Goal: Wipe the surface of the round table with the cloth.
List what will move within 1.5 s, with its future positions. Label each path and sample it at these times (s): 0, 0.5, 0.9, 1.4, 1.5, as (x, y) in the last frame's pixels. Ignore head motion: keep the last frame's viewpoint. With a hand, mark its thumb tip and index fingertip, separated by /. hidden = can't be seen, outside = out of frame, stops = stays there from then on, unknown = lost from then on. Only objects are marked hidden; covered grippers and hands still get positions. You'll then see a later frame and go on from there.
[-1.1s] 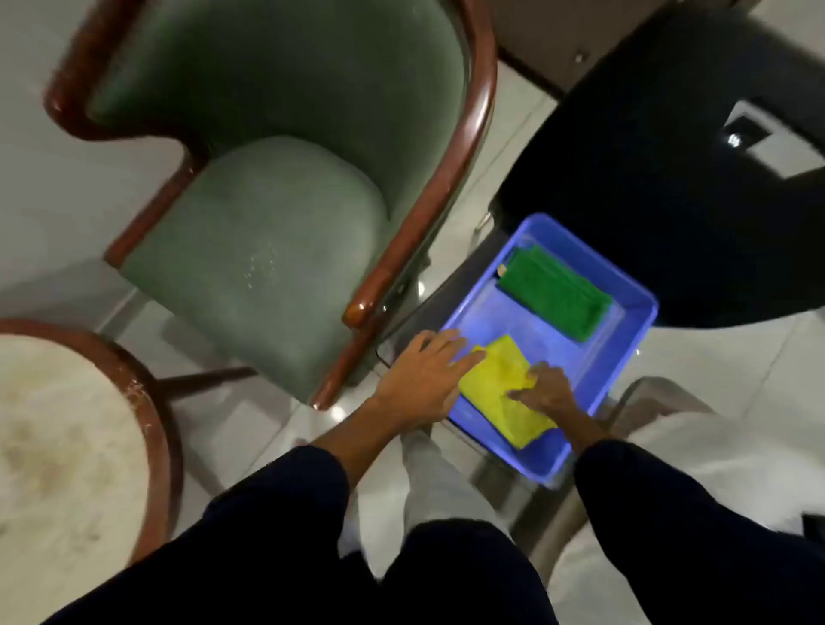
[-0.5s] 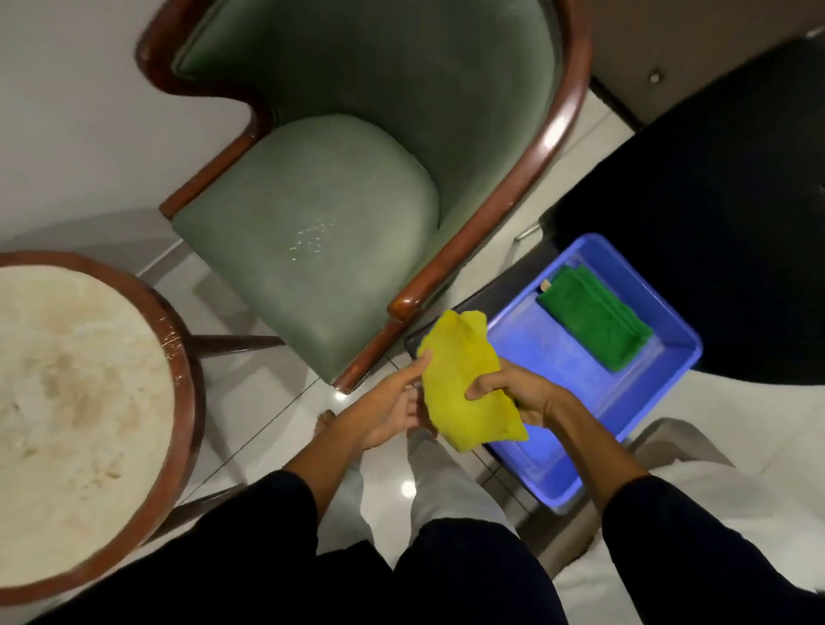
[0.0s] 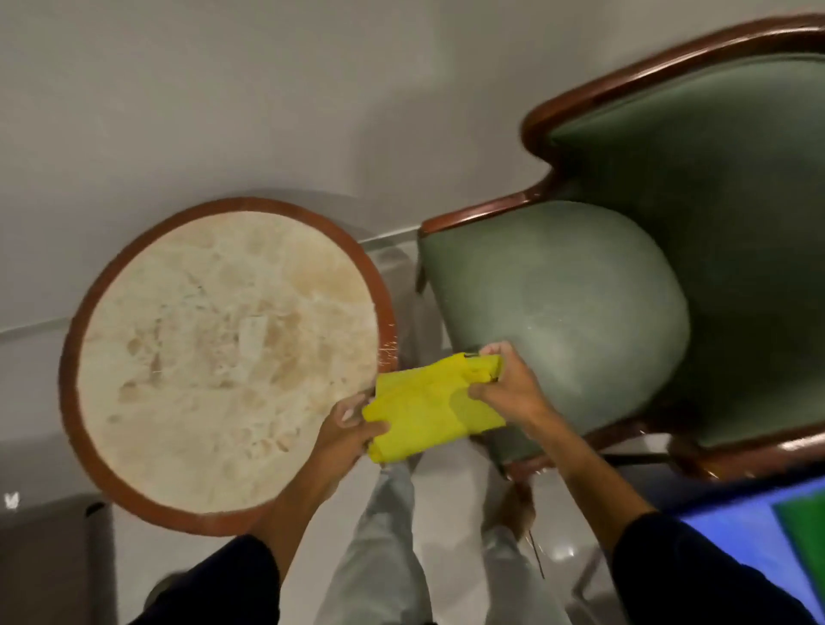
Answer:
yellow cloth: (432, 406) (404, 338) (356, 330) (328, 334) (322, 344)
left hand: (389, 428)/(378, 401) (296, 330)/(280, 307) (279, 324)/(276, 305) (269, 315)/(274, 308) (277, 313)/(283, 315)
right hand: (462, 387)/(472, 354) (365, 320)/(402, 302) (301, 372)/(304, 337) (306, 377)/(304, 363) (341, 329)/(352, 321)

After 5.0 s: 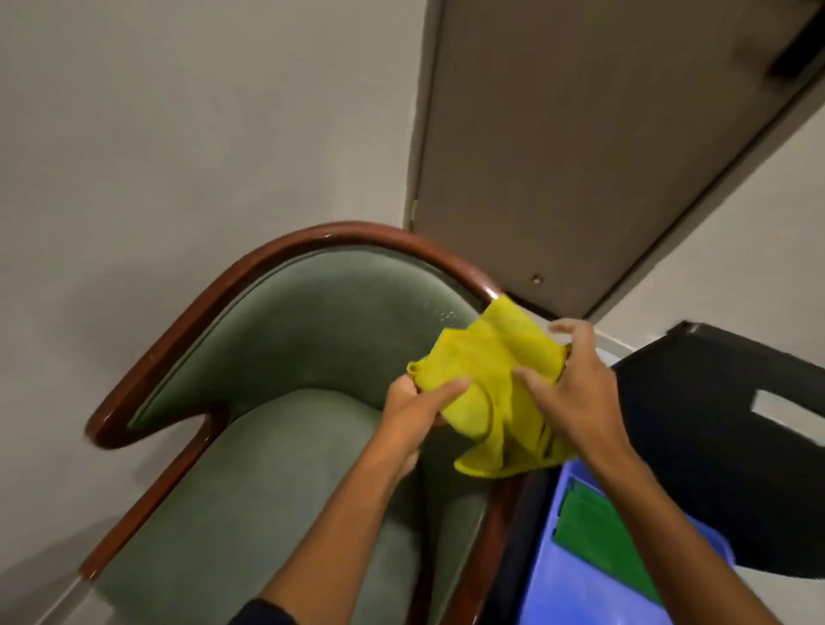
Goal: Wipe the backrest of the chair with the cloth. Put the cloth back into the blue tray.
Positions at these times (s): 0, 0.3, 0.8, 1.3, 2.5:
yellow cloth: (496, 389) (496, 300) (387, 232) (374, 263) outside
left hand: (467, 380)/(456, 359) (403, 317)/(388, 277) (239, 325)/(194, 288) (238, 326)/(195, 291) outside
right hand: (515, 362)/(551, 323) (473, 330)/(509, 289) (384, 268)/(359, 231) (386, 308)/(348, 274) outside

